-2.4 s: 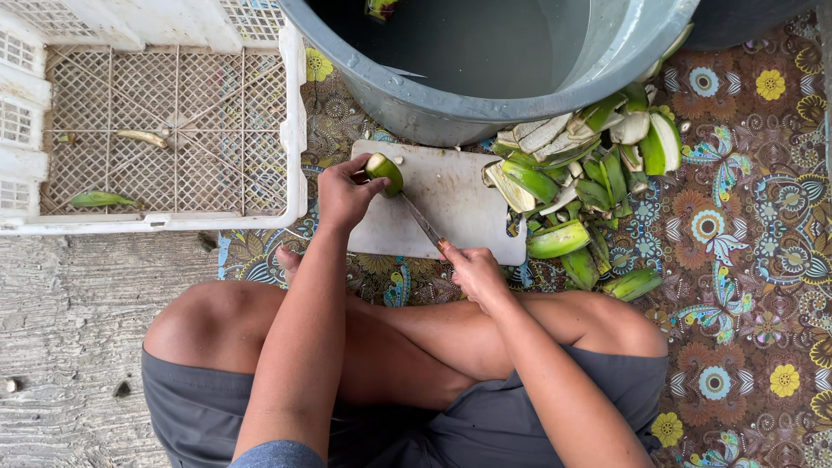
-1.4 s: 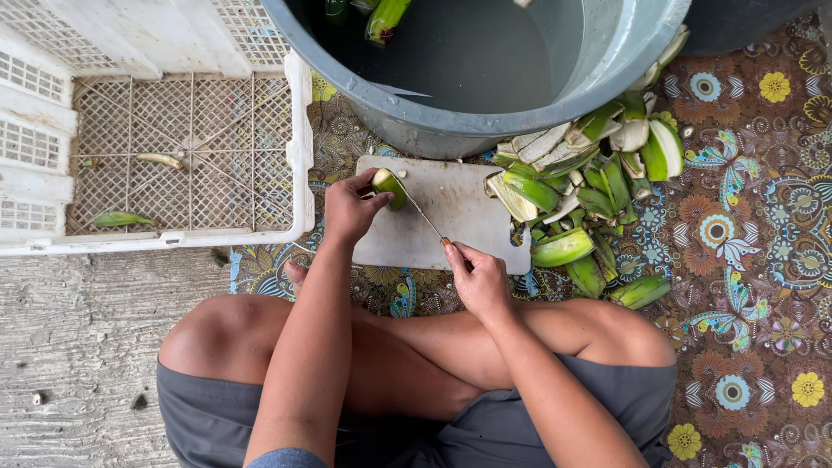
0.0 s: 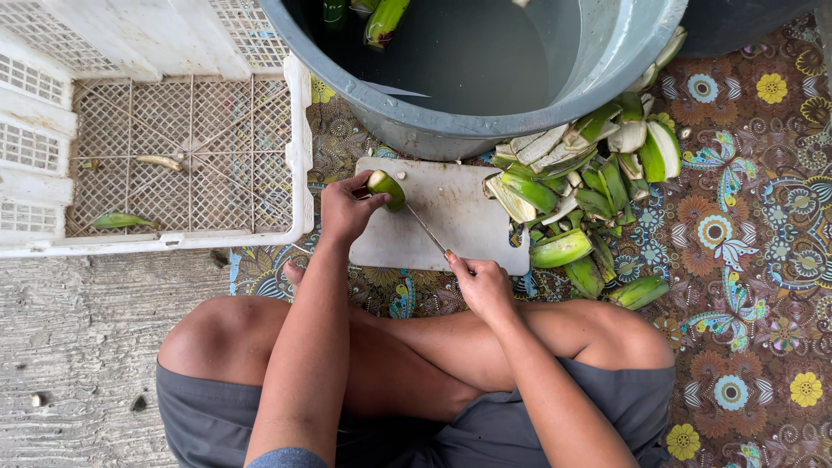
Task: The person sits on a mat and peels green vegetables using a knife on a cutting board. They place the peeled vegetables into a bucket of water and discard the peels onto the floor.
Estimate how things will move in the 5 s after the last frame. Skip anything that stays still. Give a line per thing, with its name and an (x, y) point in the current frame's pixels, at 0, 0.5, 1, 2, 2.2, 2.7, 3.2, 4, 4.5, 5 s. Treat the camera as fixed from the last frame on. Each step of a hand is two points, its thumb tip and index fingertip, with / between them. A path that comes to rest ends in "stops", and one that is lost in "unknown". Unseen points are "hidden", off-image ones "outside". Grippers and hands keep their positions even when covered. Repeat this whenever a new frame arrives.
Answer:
knife with wooden handle: (439, 244) (457, 227) (466, 209) stops
green banana: (386, 191) (389, 191) (469, 250) (448, 241) (459, 234) (460, 240) (473, 238) (431, 253) (431, 261) (436, 260)
left hand: (388, 198)/(371, 172) (386, 192)/(368, 182) (457, 260)/(442, 253) (431, 238)/(435, 272) (455, 243)/(445, 269) (439, 251)/(445, 265) (455, 257)/(460, 250) (431, 264)/(431, 257) (429, 278)/(435, 247) (429, 268)/(432, 248)
right hand: (453, 258)/(449, 263) (460, 246)/(468, 243) (496, 224)/(507, 217) (466, 224)/(452, 214) (482, 223)/(465, 212) (493, 220)/(468, 211) (493, 206)/(477, 196) (433, 243)/(426, 226) (434, 242)/(427, 227) (444, 230)/(424, 234)

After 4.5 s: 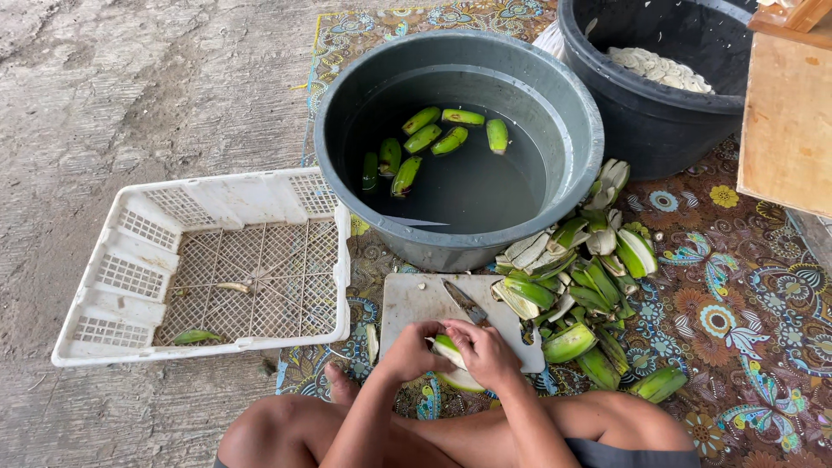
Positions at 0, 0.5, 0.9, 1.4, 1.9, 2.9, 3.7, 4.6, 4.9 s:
green banana: (450, 350) (454, 349) (481, 322) (476, 325) (474, 327) (478, 328) (449, 334) (481, 330) (478, 330)
left hand: (449, 366)/(453, 339) (449, 359)/(451, 341) (489, 340)/(464, 320) (467, 333)/(468, 335) (458, 322)/(464, 345) (475, 335)/(474, 353) (455, 347)/(451, 324) (453, 321)/(420, 310) (469, 327)/(438, 315)
right hand: (450, 330)/(444, 320) (457, 319)/(442, 325) (495, 300)/(485, 300) (499, 301)/(495, 298) (493, 303)/(480, 304) (519, 309)/(489, 310) (450, 323)/(448, 323) (500, 296)/(486, 306) (502, 301)/(485, 307)

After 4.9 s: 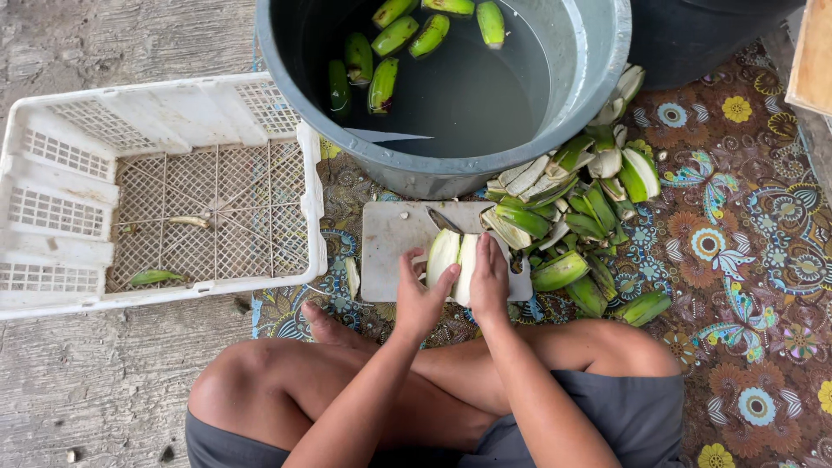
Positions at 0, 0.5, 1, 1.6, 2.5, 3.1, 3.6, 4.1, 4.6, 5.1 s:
green banana: (464, 266) (459, 266) (451, 259) (447, 257) (449, 265) (445, 261) (437, 258) (440, 255) (435, 264) (427, 260)
left hand: (455, 265)/(420, 251) (448, 268)/(436, 254) (450, 263)/(430, 255) (467, 282)/(434, 264) (452, 276)/(431, 266) (467, 305)/(452, 269) (446, 291)/(436, 265) (445, 287)/(436, 271) (429, 283)/(426, 241) (430, 280)/(422, 246)
right hand: (491, 234)/(472, 240) (482, 247)/(462, 255) (466, 246)/(470, 249) (488, 241)/(477, 227) (483, 235)/(467, 236) (478, 236)/(465, 229) (469, 242)/(458, 239) (466, 248)/(462, 250) (449, 246)/(436, 244) (444, 251)/(441, 256)

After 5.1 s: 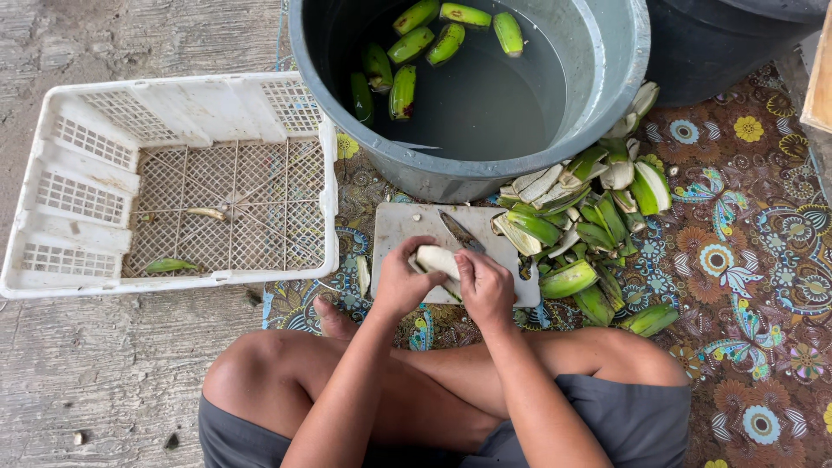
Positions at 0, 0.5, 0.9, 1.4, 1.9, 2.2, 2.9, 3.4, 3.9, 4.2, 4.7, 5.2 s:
green banana: (439, 261) (452, 265) (456, 272) (620, 233) (645, 203) outside outside outside hidden hidden hidden hidden
banana peel: hidden hidden (445, 304) (493, 274) (610, 172) stops
green banana with dark blemish: (402, 91) (402, 91) (402, 91) (402, 91) (402, 91) hidden hidden hidden (459, 1) (465, 42) (450, 193) (425, 235)
left hand: (444, 280)/(437, 246) (439, 280)/(448, 257) (446, 284)/(450, 279) (490, 246)/(480, 261) (594, 217)/(593, 218) (448, 79)/(444, 72) (419, 138)/(406, 120) (446, 130)/(447, 112) (466, 15)/outside (468, 74)/(458, 8) (452, 198)/(432, 148) (423, 232)/(410, 199)
right hand: (460, 252)/(455, 257) (474, 251)/(464, 271) (472, 252)/(461, 288) (661, 240)/(610, 241) (691, 204)/(653, 196) outside (493, 71)/(493, 78) (473, 102)/(479, 101) outside (478, 82)/(494, 42) (483, 204)/(509, 156) (432, 272)/(447, 236)

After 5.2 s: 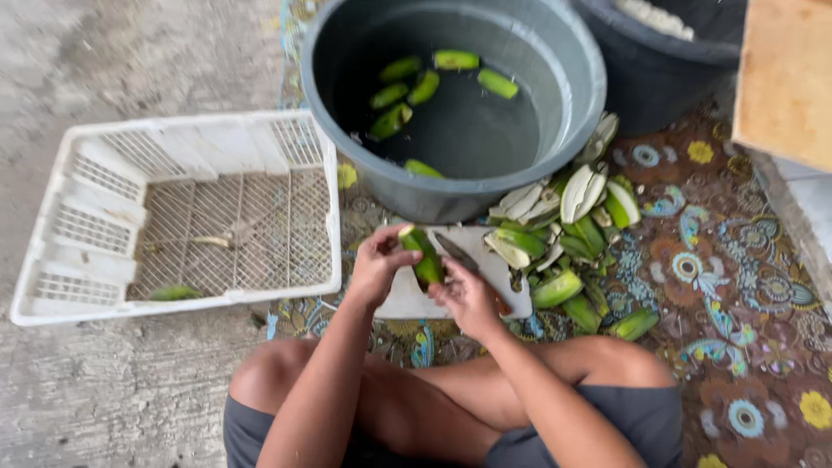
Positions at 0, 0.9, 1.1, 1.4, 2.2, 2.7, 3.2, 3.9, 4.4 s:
green banana with dark blemish: (422, 257) (422, 244) (440, 247) (447, 259) (431, 278) (430, 262) (443, 256) (430, 246) (433, 255)
left hand: (420, 254)/(407, 226) (424, 248)/(415, 234) (441, 251)/(410, 226) (444, 281)/(443, 253) (419, 296)/(429, 261) (436, 261)/(421, 239) (441, 268)/(437, 236) (424, 244)/(415, 226) (435, 257)/(425, 227)
right hand: (429, 292)/(442, 259) (440, 274)/(446, 246) (457, 261)/(461, 241) (456, 263)/(461, 244) (436, 278)/(442, 251) (443, 281)/(447, 255) (441, 280)/(456, 246) (432, 283)/(437, 266) (441, 278)/(449, 252)

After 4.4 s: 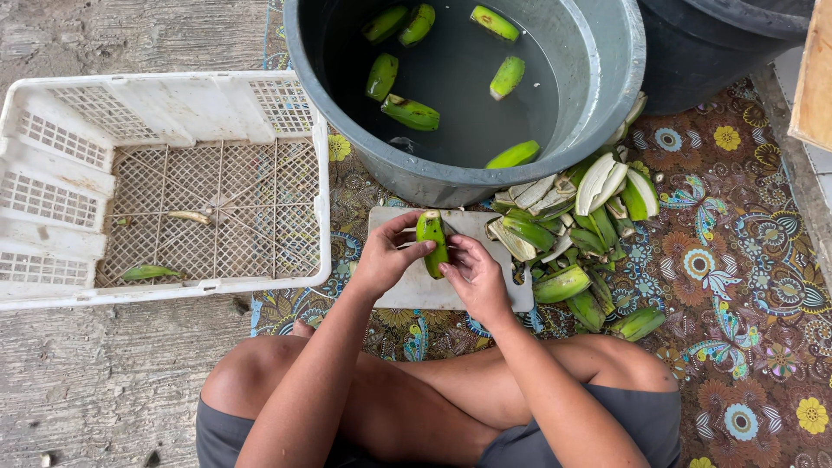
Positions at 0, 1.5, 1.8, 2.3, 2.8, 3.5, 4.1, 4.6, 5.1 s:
green banana with dark blemish: (433, 243) (410, 243) stops
left hand: (435, 247)/(426, 213) (407, 254)/(398, 226) stops
right hand: (441, 269)/(451, 240) (471, 296)/(467, 292) (469, 293)/(467, 289) (467, 296)/(467, 293) (473, 306)/(471, 308) (481, 301)/(479, 300) (468, 296)/(466, 292) (475, 306)/(473, 310) (472, 298)/(472, 293)

